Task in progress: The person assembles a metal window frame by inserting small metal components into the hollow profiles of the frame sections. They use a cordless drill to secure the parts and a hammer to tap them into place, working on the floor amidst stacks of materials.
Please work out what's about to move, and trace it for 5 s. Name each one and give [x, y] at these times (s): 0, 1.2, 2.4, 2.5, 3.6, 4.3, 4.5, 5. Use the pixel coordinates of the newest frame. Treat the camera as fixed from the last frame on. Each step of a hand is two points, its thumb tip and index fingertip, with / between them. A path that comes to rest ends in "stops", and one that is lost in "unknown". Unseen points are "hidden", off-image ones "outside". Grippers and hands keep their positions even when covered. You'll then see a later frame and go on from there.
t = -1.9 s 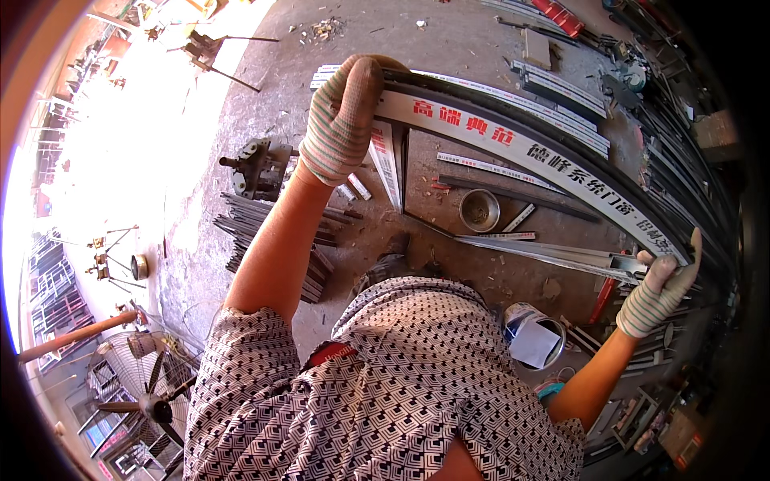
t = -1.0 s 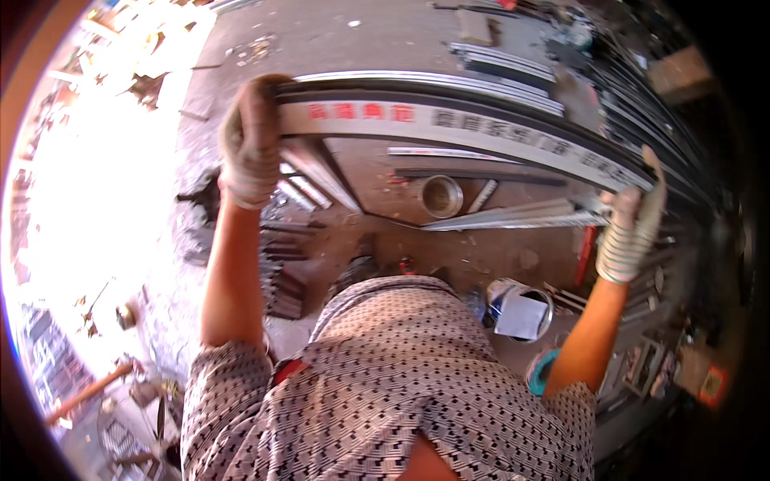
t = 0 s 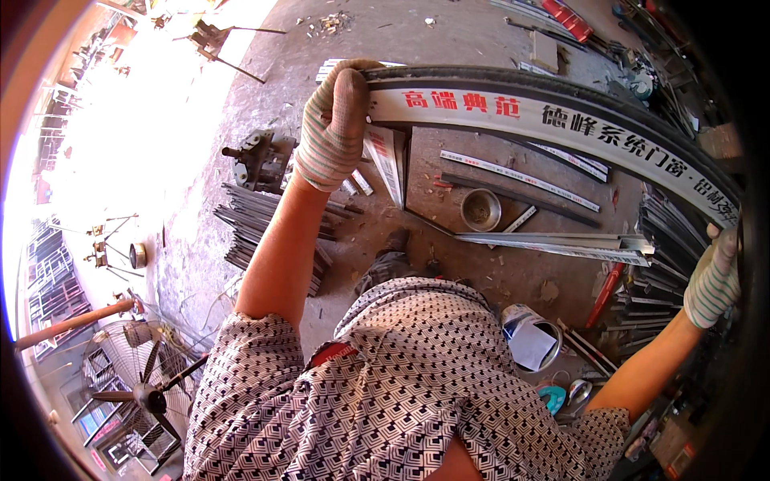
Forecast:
metal window frame: [553, 111] [567, 167] [561, 166] [560, 166] [601, 236] [610, 282] [620, 293] [628, 287]
left hand: [350, 70]/[381, 69] [339, 73]/[376, 79] [333, 69]/[360, 67] [332, 72]/[362, 67] [595, 265]/[645, 234] [606, 277]/[639, 294] [605, 279]/[637, 290] [624, 279]/[657, 298]
right hand: [729, 239]/[738, 203] [720, 324]/[734, 290] [658, 249]/[671, 210] [658, 248]/[670, 208] [621, 272]/[651, 250] [597, 273]/[642, 258] [597, 278]/[653, 267] [597, 290]/[646, 287]

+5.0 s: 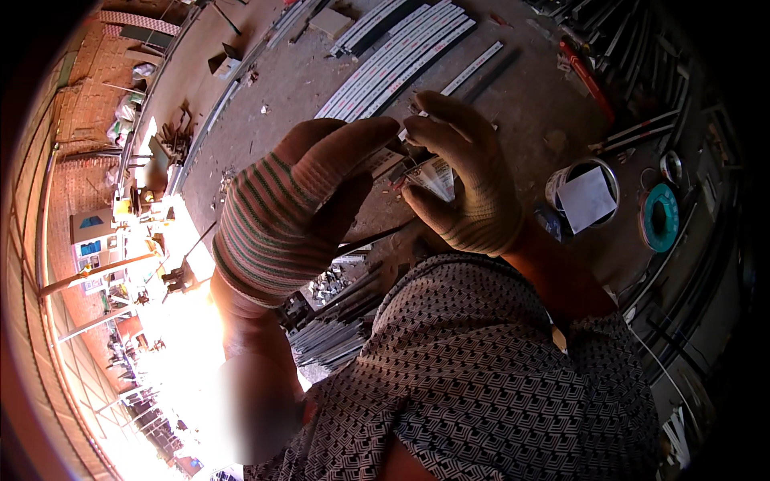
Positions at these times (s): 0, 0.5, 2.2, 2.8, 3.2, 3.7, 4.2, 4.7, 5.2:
metal window frame: [387, 161] [396, 167] [393, 163] [397, 170] [393, 167] [397, 166] [397, 164] [403, 171] [421, 188]
left hand: [365, 171]/[398, 126] [374, 174]/[405, 133] [376, 172]/[402, 126] [390, 180]/[415, 132] [373, 178]/[404, 128] [372, 176]/[404, 129] [372, 176]/[404, 129] [390, 182]/[416, 140] [406, 191]/[428, 157]
right hand: [410, 185]/[411, 121] [432, 172]/[420, 137] [405, 179]/[422, 130] [403, 181]/[416, 132] [402, 187]/[416, 134] [404, 186]/[419, 132] [406, 183]/[420, 126] [405, 193]/[421, 116] [396, 201]/[416, 126]

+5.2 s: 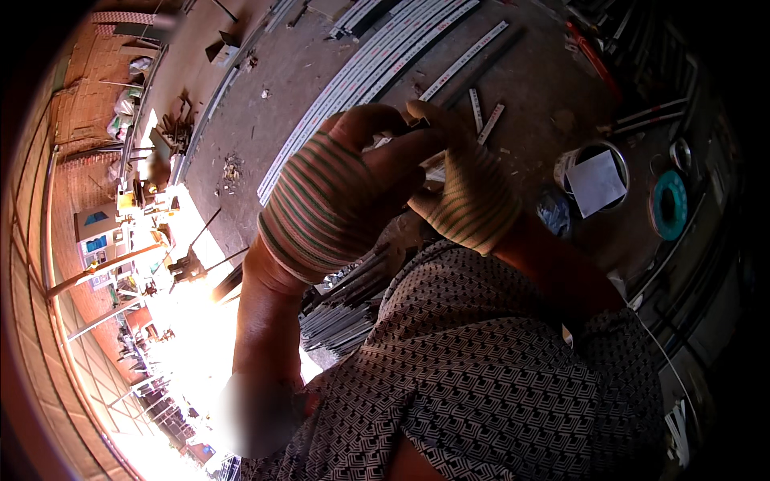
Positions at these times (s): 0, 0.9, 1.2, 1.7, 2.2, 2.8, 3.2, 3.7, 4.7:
metal window frame: [423, 174] [320, 238] [295, 246] [310, 239] [307, 243] [321, 205] [333, 193] [332, 183] [255, 233]
left hand: [407, 178]/[430, 141] [190, 320]/[186, 316] [206, 306]/[222, 254] [217, 288]/[228, 257] [219, 289]/[227, 261] [230, 270]/[245, 251] [231, 264]/[249, 249] [233, 257]/[249, 248] [182, 296]/[204, 282]
right hand: [397, 187]/[416, 107] [466, 127]/[434, 102] [489, 106]/[450, 94] [499, 100]/[464, 93] [489, 105]/[461, 98] [513, 57]/[486, 72] [524, 56]/[498, 69] [509, 36]/[483, 43] [350, 60]/[350, 31]

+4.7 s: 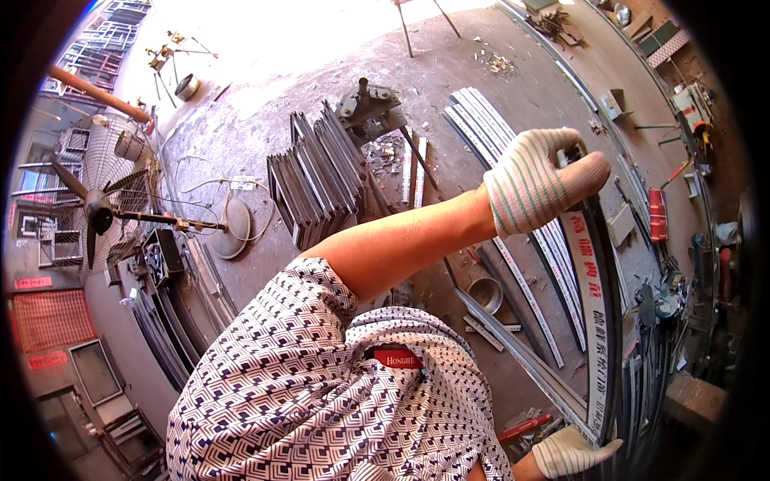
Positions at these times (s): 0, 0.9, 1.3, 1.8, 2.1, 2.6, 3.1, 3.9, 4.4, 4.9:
metal window frame: [599, 313] [586, 228] [573, 148] [489, 23] [388, 10] [325, 51] [336, 62] [356, 106] [352, 111] [362, 115]
left hand: [602, 166]/[581, 183] [503, 92]/[496, 77] outside/[464, 8] outside [195, 29]/[250, 10] [189, 99]/[221, 84] [203, 97]/[235, 87] [255, 118]/[276, 120] [251, 127]/[265, 136] [249, 148]/[262, 138]
right hand: [626, 436]/[633, 408] [658, 372]/[655, 351] [681, 328]/[670, 298] [655, 109]/[629, 87] [543, 15]/[526, 16] [440, 13]/[429, 13] [435, 28]/[424, 24] [447, 76]/[441, 65] [435, 82]/[430, 68] [456, 94]/[453, 88]

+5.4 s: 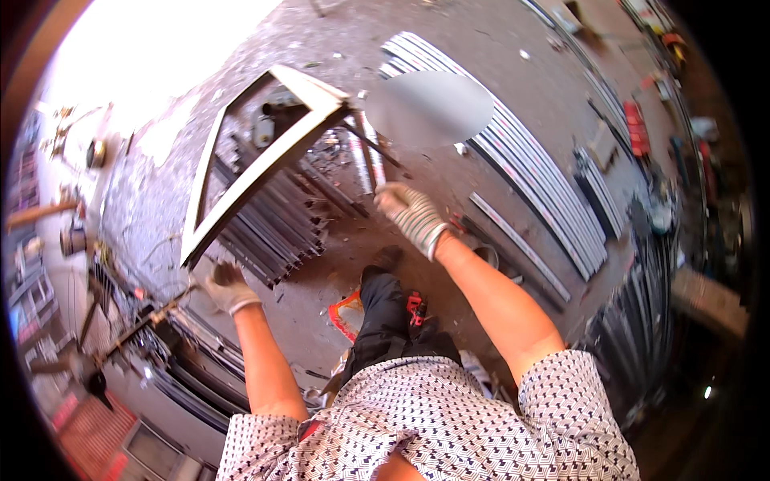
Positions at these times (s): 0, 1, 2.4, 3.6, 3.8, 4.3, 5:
short metal profile: [489, 295] [489, 295] [474, 306] [468, 291] [467, 294] [465, 292] [486, 269]
left hand: [209, 274]/[216, 265] [417, 272]/[416, 278] [463, 289]/[472, 280] [460, 309]/[467, 298] [458, 310]/[466, 298] [455, 309]/[465, 296] [477, 291]/[479, 285]
right hand: [383, 196]/[378, 193] [444, 308]/[441, 310] [480, 317]/[474, 311] [475, 304]/[477, 302] [471, 304]/[474, 304] [464, 303]/[473, 301] [462, 307]/[465, 293]

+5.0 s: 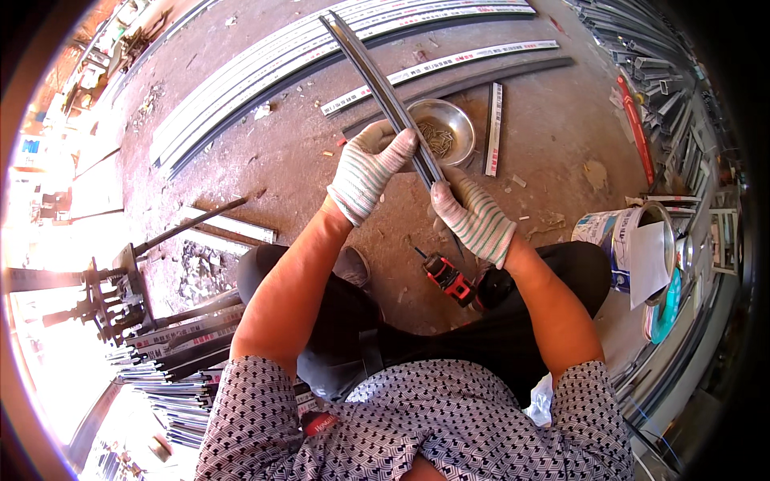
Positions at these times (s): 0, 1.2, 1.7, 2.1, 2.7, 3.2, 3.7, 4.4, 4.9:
short metal profile: [391, 106] [408, 120] [413, 145] [399, 141] [426, 141] [417, 153] [433, 167] [352, 147] [360, 165]
left hand: [411, 135]/[414, 131] [419, 149]/[418, 126] [408, 136]/[419, 142] [379, 121]/[394, 129] [359, 125]/[347, 122] [390, 165]/[388, 129] [392, 173]/[391, 143] [367, 175]/[357, 145] [367, 188]/[356, 155]
right hand: [435, 190]/[424, 171] [449, 182]/[431, 181] [448, 166]/[430, 196] [452, 166]/[429, 174] [439, 174]/[441, 149] [446, 179]/[442, 172] [481, 209]/[480, 196] [546, 378]/[547, 381] [543, 368]/[545, 373]

